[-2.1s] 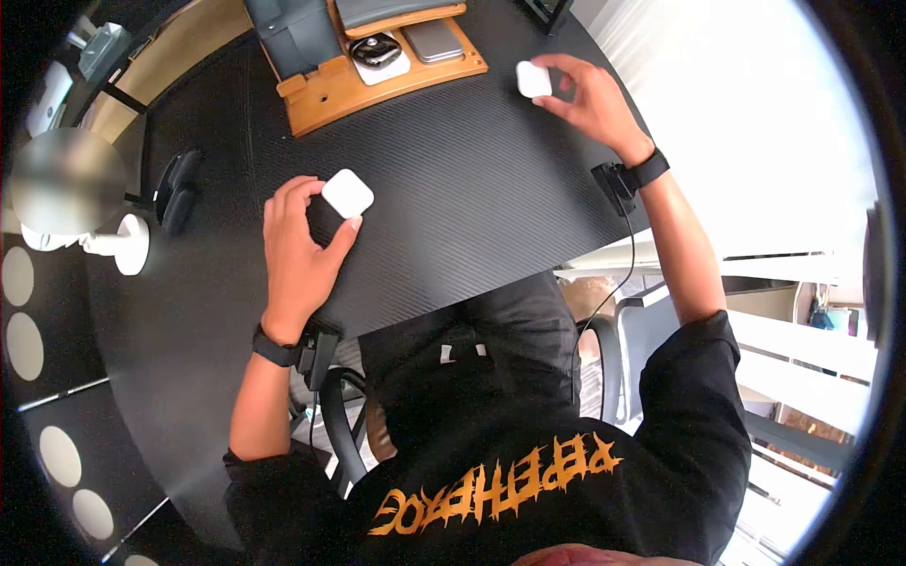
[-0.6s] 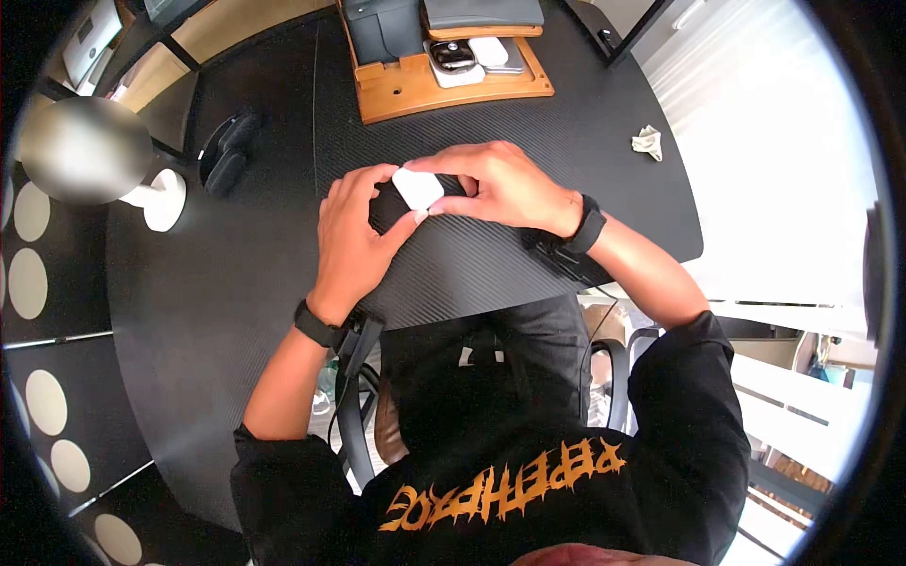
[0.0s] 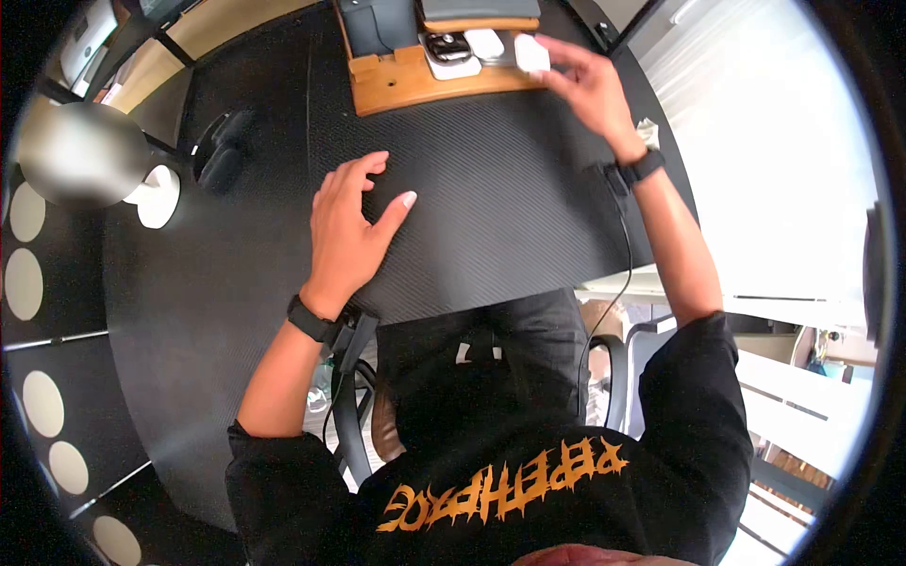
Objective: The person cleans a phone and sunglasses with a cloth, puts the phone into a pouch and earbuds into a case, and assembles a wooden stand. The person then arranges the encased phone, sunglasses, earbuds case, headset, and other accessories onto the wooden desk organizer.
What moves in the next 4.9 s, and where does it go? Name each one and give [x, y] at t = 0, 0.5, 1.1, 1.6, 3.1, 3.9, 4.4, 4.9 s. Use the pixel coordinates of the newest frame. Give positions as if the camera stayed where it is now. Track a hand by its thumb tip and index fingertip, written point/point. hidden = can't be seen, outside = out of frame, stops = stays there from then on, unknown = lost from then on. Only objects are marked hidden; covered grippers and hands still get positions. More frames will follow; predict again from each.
white earbuds case: [531, 54] [513, 41] stops
black headset: [222, 150] [222, 150] [222, 150] [227, 152] [603, 142] [596, 127] [632, 44] outside
left hand: [411, 204]/[387, 161] [404, 200]/[388, 164] [402, 199]/[382, 163] [238, 182]/[217, 161] [529, 147]/[533, 125] [546, 150]/[538, 116] [498, 123]/[478, 77] [406, 164]/[394, 127]
right hand: [534, 74]/[535, 41] [518, 54]/[530, 38] [528, 53]/[536, 35] [542, 84]/[542, 63] [654, 122]/[607, 156] [654, 87]/[617, 112] [649, 23]/[638, 41] outside

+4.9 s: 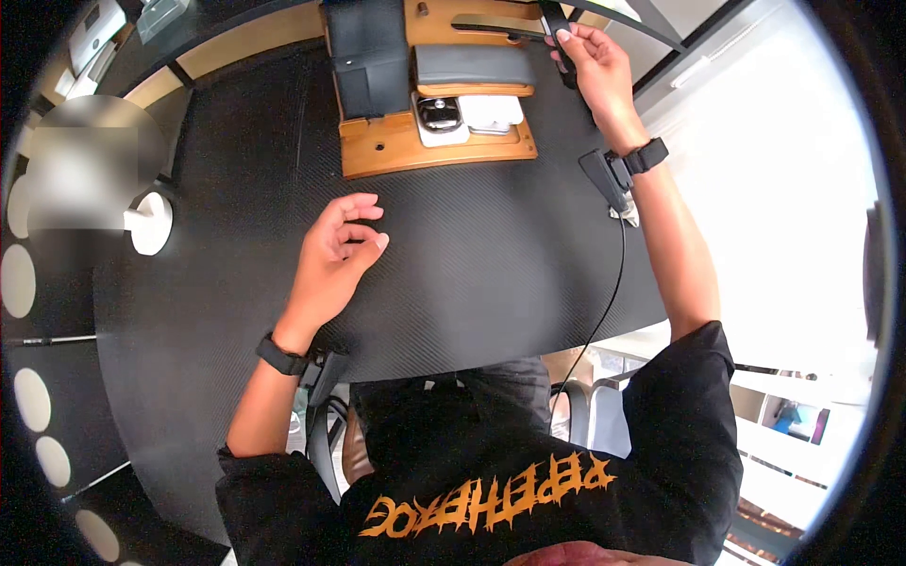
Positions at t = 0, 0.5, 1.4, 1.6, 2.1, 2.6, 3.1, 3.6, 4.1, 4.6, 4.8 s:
black headset: [561, 40] [548, 35] [564, 63] [564, 63] [564, 63] [564, 63] [564, 63] [564, 63] [564, 63] [580, 41] [596, 51]
left hand: [382, 242]/[374, 201] [373, 246]/[368, 212] [373, 248]/[374, 220] [373, 246]/[375, 221] [371, 247]/[373, 223] [371, 247]/[374, 223] [384, 236]/[384, 213] [543, 114]/[526, 76] [587, 57]/[577, 53] [600, 76]/[584, 54] [607, 91]/[593, 63]
right hand: [558, 33]/[553, 30] [556, 23]/[558, 21] [545, 134]/[547, 123] [547, 136]/[550, 123] [550, 133]/[553, 121] [553, 135]/[555, 123] [550, 136]/[553, 123] [559, 133]/[563, 121] [566, 131]/[572, 117] stops

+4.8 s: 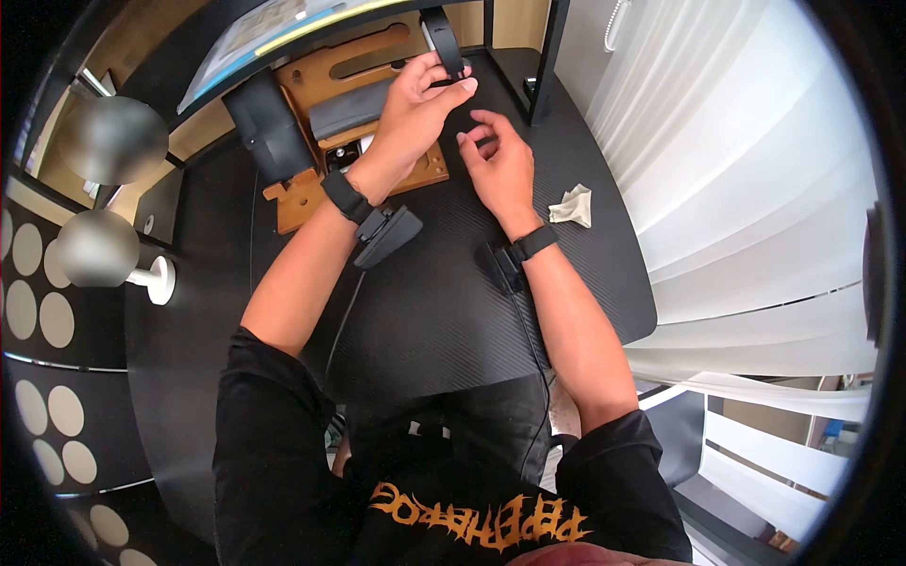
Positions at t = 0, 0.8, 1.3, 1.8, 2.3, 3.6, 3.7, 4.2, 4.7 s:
black headset: [446, 47] [368, 168] [360, 180] [355, 166] [348, 169] [234, 244] [211, 258] [192, 275] [191, 261]
left hand: [467, 83]/[458, 60] [333, 196]/[331, 172] [362, 244]/[354, 215] [354, 221]/[347, 200] [350, 219]/[342, 198] [235, 253]/[227, 235] [207, 263]/[204, 250] [177, 277]/[182, 273] [200, 250]/[186, 262]
right hand: [460, 142]/[475, 117] [405, 174]/[386, 156] [385, 211]/[381, 192] [382, 213]/[383, 197] [377, 214]/[380, 198] [380, 209]/[377, 174] stops

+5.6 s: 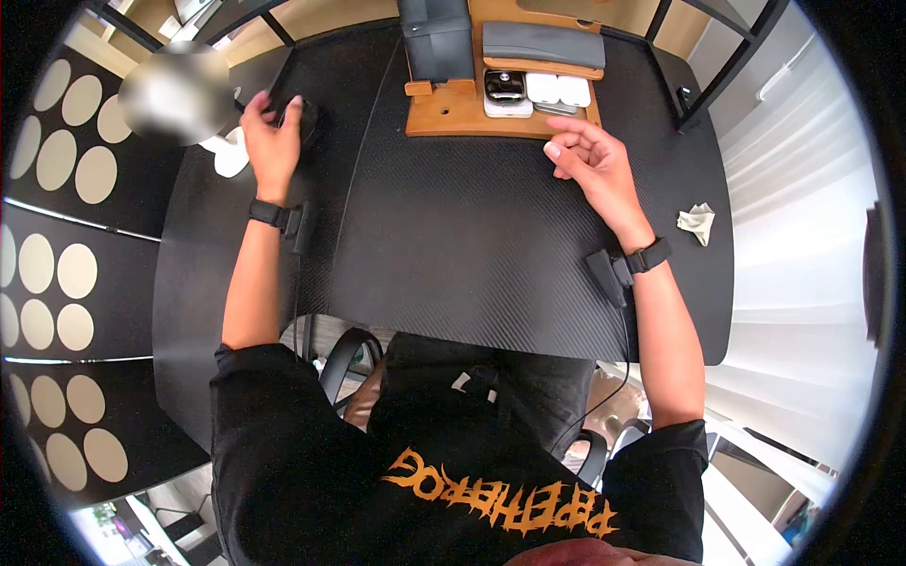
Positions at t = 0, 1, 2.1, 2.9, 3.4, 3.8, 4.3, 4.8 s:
dark leather phone pouch: [436, 31] [436, 31] [504, 72] [532, 151] [519, 142] [523, 150] [513, 138] [471, 108]
left hand: [294, 98]/[255, 97] [441, 52]/[394, 37] [493, 101]/[473, 80] [523, 181]/[515, 161] [506, 163]/[495, 150] [508, 173]/[496, 169] [497, 155]/[491, 147] [453, 116]/[469, 120]
right hand: [547, 149]/[545, 123] [550, 147]/[550, 126] [554, 144]/[557, 126] [544, 166]/[550, 164] [583, 127]/[596, 127] [562, 142]/[566, 125] [545, 151]/[552, 145] [644, 111]/[627, 108]

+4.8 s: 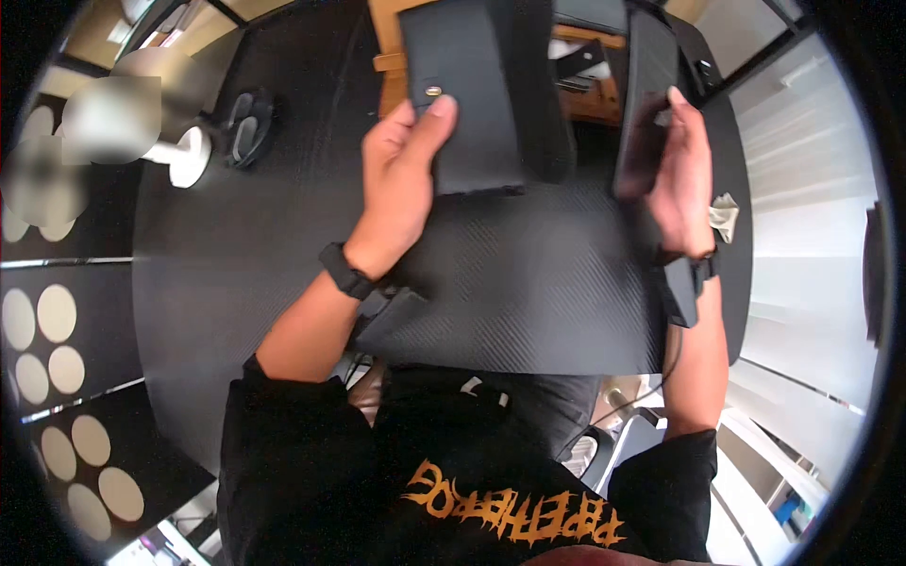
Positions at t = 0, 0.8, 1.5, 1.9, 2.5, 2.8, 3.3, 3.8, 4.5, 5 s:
dark leather phone pouch: [478, 93] [459, 79] [315, 109] [325, 102] [341, 66] stops
black smartphone: [646, 102] [450, 117] [286, 90] [300, 98] [326, 91] stops
slotted wooden stand panel: [386, 28] [386, 28] [386, 28] [386, 28] [386, 28] [386, 28] outside [405, 167] [370, 221] [372, 213]
small wooden ledge piece: [388, 62] [388, 62] [388, 62] [388, 62] [388, 62] [388, 62] [432, 57] [402, 233] [354, 270] [306, 202]
left hand: [444, 98]/[465, 102] [412, 85]/[446, 89] [315, 72]/[320, 72] [314, 87]/[304, 93] [332, 71]/[285, 63] [389, 54]/[365, 46] [402, 43]/[398, 31] [357, 218]/[358, 205] [311, 252]/[318, 259] [279, 225]/[272, 223]
right hand: [678, 93]/[654, 87] [601, 114]/[574, 107] [606, 109]/[579, 107] [587, 115]/[568, 115] [579, 119]/[564, 118] [580, 118]/[566, 120] [581, 117]/[568, 121] [583, 117]/[569, 121] [582, 117]/[566, 123] [576, 119]/[562, 125]

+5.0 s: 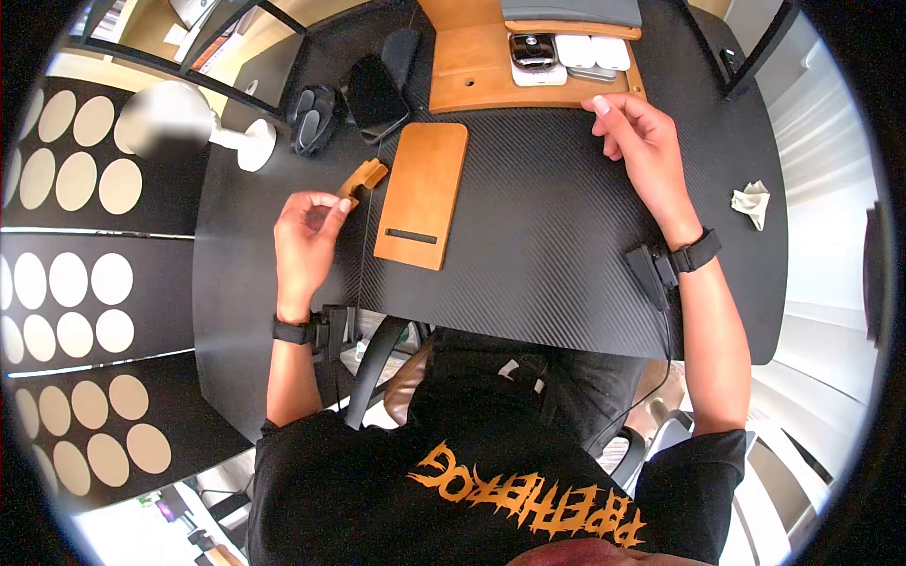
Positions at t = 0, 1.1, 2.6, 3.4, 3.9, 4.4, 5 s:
slotted wooden stand panel: [422, 194] [402, 193] [416, 171] stops
small wooden ledge piece: [362, 178] hidden hidden hidden [345, 201] stops
gray sunglasses case: [571, 10] [571, 10] [571, 10] [583, 7] [604, 63] [575, 114] [561, 104]
left hand: [338, 200]/[332, 199] [396, 239]/[386, 177] [412, 131]/[383, 90] [556, 29]/outside [601, 108]/[568, 67] [547, 148]/[539, 120] [497, 101]/[503, 83]
right hand: [593, 104]/[586, 111] [595, 104]/[588, 109] [594, 105]/[590, 113] [598, 100]/[594, 102] [617, 102]/[613, 54] [581, 127]/[568, 107] [612, 110]/[587, 101]

